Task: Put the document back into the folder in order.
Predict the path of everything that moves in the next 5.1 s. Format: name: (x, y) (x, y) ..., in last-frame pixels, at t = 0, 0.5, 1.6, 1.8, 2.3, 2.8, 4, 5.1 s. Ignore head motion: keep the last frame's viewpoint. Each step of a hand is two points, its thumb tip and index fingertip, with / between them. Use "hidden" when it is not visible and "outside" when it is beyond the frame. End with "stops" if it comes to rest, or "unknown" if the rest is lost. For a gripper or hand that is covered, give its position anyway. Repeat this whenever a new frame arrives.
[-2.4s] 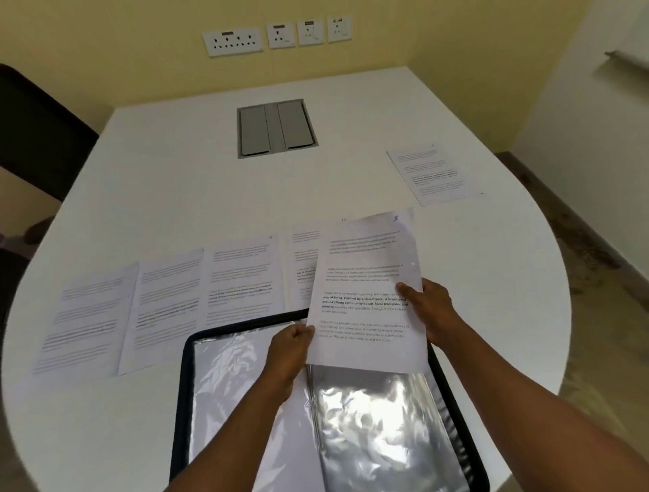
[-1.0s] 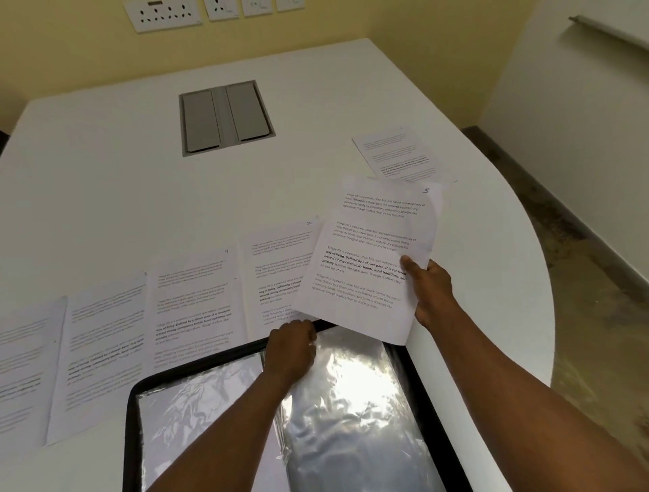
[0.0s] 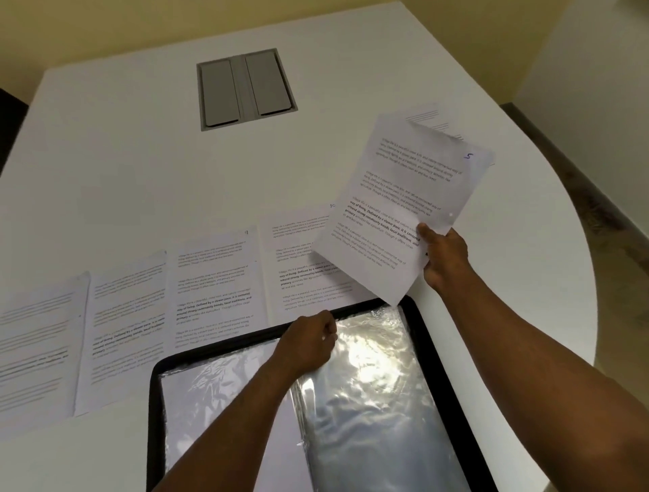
printed sheet numbered 5: (402, 208) (335, 227) (334, 261) (332, 269) (338, 301) (347, 325) (373, 419) (368, 461)
black folder with plastic sleeves: (304, 411) (305, 414) (307, 423) (307, 423) (308, 426) (305, 423) (306, 423) (315, 468)
left hand: (332, 333)/(334, 332) (334, 327)/(336, 327) (309, 332)/(309, 329) (316, 328)/(314, 331) (327, 328)/(323, 330) (346, 325)/(348, 329) (347, 319)/(345, 326) (321, 369)/(304, 347)
right hand: (415, 227)/(423, 218) (355, 245)/(358, 235) (362, 263)/(358, 253) (359, 267)/(353, 256) (365, 288)/(360, 282) (355, 292)/(363, 291) (375, 319)/(371, 322) (379, 354)/(375, 366)

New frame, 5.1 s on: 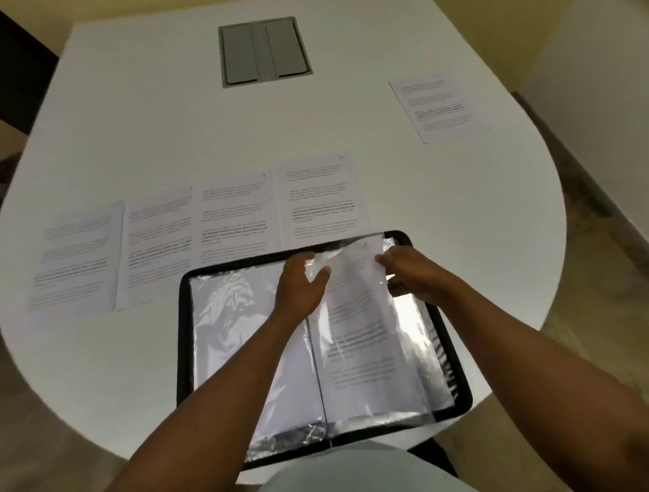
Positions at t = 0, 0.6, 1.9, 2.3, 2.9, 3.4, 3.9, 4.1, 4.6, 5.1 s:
printed sheet numbered 5: (363, 335) (270, 371) (257, 352) (246, 324) stops
printed sheet numbered 6: (436, 108) (436, 108) (436, 108) (436, 108) (436, 108) (436, 108) (440, 104) (448, 105) (433, 144) (363, 216)
black folder with plastic sleeves: (318, 350) (321, 340) (325, 354) (319, 359) (305, 337) stops
left hand: (328, 267)/(315, 254) (266, 309)/(253, 292) (268, 364)/(225, 309) (275, 330)/(236, 296) (387, 192)/(366, 179) (438, 131)/(414, 130) (440, 124)/(416, 120) (434, 123)/(415, 128) (406, 169)/(406, 166) (329, 246)/(326, 240)
right hand: (376, 258)/(372, 270) (265, 280)/(257, 294) (283, 372)/(270, 313) (284, 333)/(282, 289) (400, 185)/(409, 179) (458, 127)/(474, 122) (478, 121)/(484, 120) (483, 124)/(484, 123) (474, 177)/(475, 174) (409, 242)/(406, 244)

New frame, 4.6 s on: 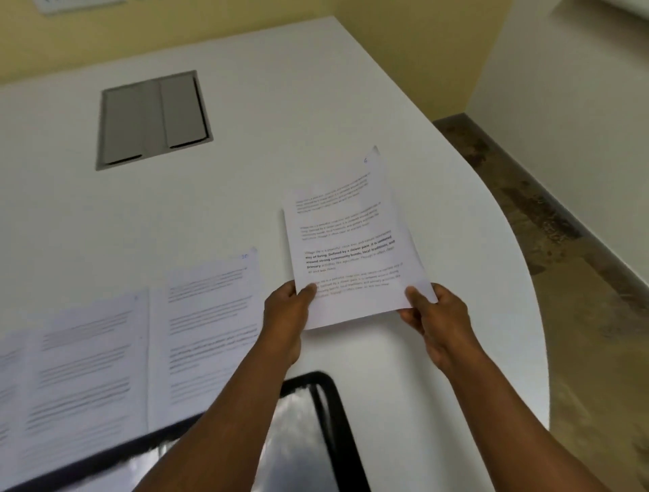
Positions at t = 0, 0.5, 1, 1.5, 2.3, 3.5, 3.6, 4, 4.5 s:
printed sheet numbered 6: (350, 243) (245, 392) (277, 432) (317, 333) (310, 282) (223, 318) (231, 323) (234, 337) (235, 343)
black folder with plastic sleeves: (223, 456) (223, 456) (223, 456) (223, 456) outside outside outside outside outside
left hand: (315, 287)/(317, 280) (188, 462)/(191, 439) outside (222, 446)/(219, 433) (225, 461)/(217, 454) (210, 445)/(221, 437) (212, 446)/(216, 432) (183, 463)/(181, 460) (201, 445)/(201, 444)
right hand: (410, 290)/(411, 285) (312, 444)/(312, 435) (319, 412)/(325, 399) (359, 328)/(363, 318) (346, 285)/(348, 281) (260, 319)/(263, 312) (266, 320)/(269, 312) (268, 322)/(272, 314) (263, 316)/(270, 319)

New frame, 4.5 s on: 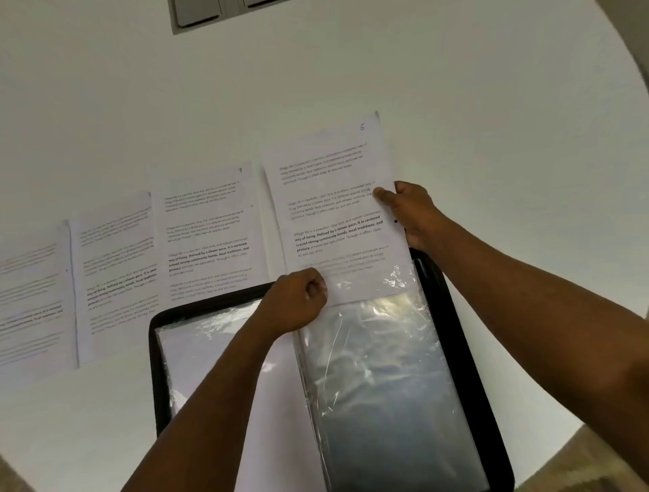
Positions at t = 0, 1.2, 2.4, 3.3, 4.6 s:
printed sheet numbered 6: (340, 218) (350, 279) (359, 305) (385, 390) (297, 419)
left hand: (323, 293)/(324, 292) (368, 270)/(370, 274) (389, 262)/(394, 269) (332, 274)/(337, 280) (258, 384)/(263, 371)
right hand: (373, 192)/(374, 198) (375, 244)/(383, 243) (380, 246)/(389, 248) (381, 283)/(376, 287) (282, 342)/(268, 337)

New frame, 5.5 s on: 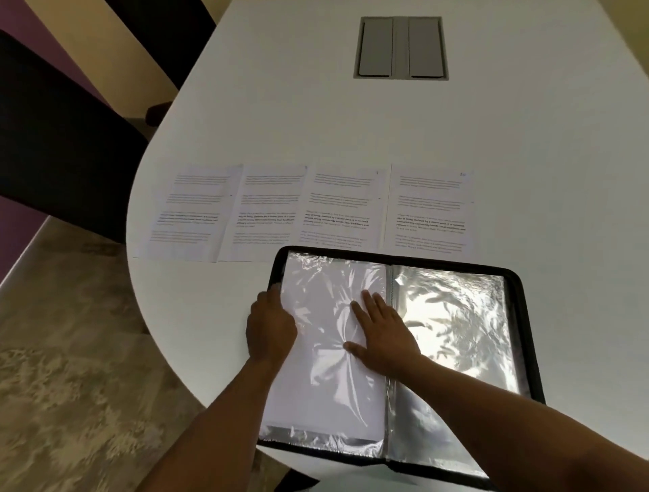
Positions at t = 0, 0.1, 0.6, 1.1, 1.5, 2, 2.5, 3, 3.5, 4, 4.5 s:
printed sheet numbered 6: (330, 350) (331, 348) (328, 332) stops
printed sheet numbered 7: (193, 213) (193, 213) (193, 213) (193, 213) (193, 213) (193, 213) (193, 213) (199, 216) (188, 204) (226, 162) (388, 235)
black folder with plastic sleeves: (390, 365) (390, 364) (390, 362) (387, 355) (390, 358) (392, 359) (389, 338) stops
left hand: (286, 315)/(277, 288) (309, 313)/(294, 283) (333, 331)/(320, 298) (330, 327)/(319, 296) (331, 330)/(319, 298) (328, 324)/(319, 299) (197, 236)/(179, 226) (172, 228)/(139, 229) (139, 209)/(138, 205) (172, 187)/(174, 180) (333, 248)/(336, 238)
right hand: (345, 340)/(356, 297) (340, 342)/(355, 296) (341, 339)/(355, 298) (341, 336)/(353, 296) (341, 338)/(354, 299) (337, 323)/(353, 298) (242, 256)/(252, 239) (204, 246)/(212, 219) (201, 235)/(212, 214) (264, 167)/(272, 176) (437, 221)/(435, 223)

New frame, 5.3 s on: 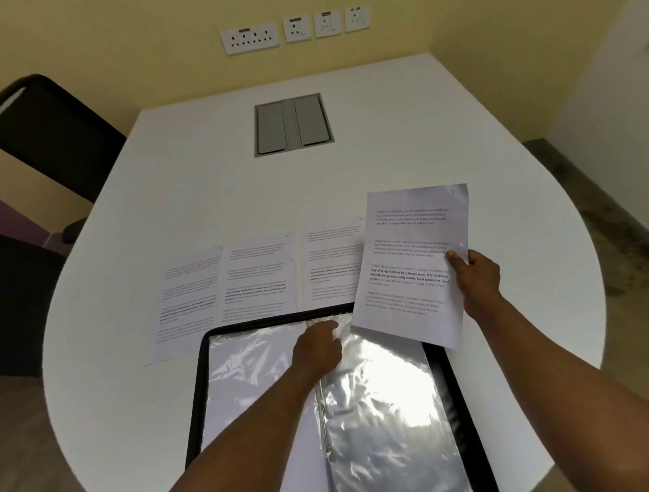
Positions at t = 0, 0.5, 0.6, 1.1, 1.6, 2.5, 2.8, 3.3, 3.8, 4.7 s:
printed sheet numbered 7: (414, 264) (399, 251) (395, 249) (392, 248) (389, 243) (364, 258) (361, 262) (366, 268) (362, 271) (365, 329)
black folder with plastic sleeves: (324, 406) (324, 406) (324, 406) (322, 386) (323, 391) (325, 391) (324, 394) (322, 398) (323, 395) (322, 383)
left hand: (338, 337)/(335, 320) (349, 332)/(344, 316) (349, 330)/(346, 324) (350, 327)/(346, 325) (341, 323)/(346, 328) (361, 319)/(360, 310) (340, 317)/(343, 321) (332, 317)/(332, 322) (336, 314)/(336, 317) (349, 310)/(351, 313)
right hand: (448, 251)/(450, 255) (432, 238)/(434, 238) (427, 237)/(429, 238) (422, 236)/(425, 235) (420, 234)/(421, 232) (391, 257)/(390, 251) (390, 257)/(388, 252) (392, 264)/(390, 260) (388, 266)/(386, 261) (376, 284)/(380, 287)

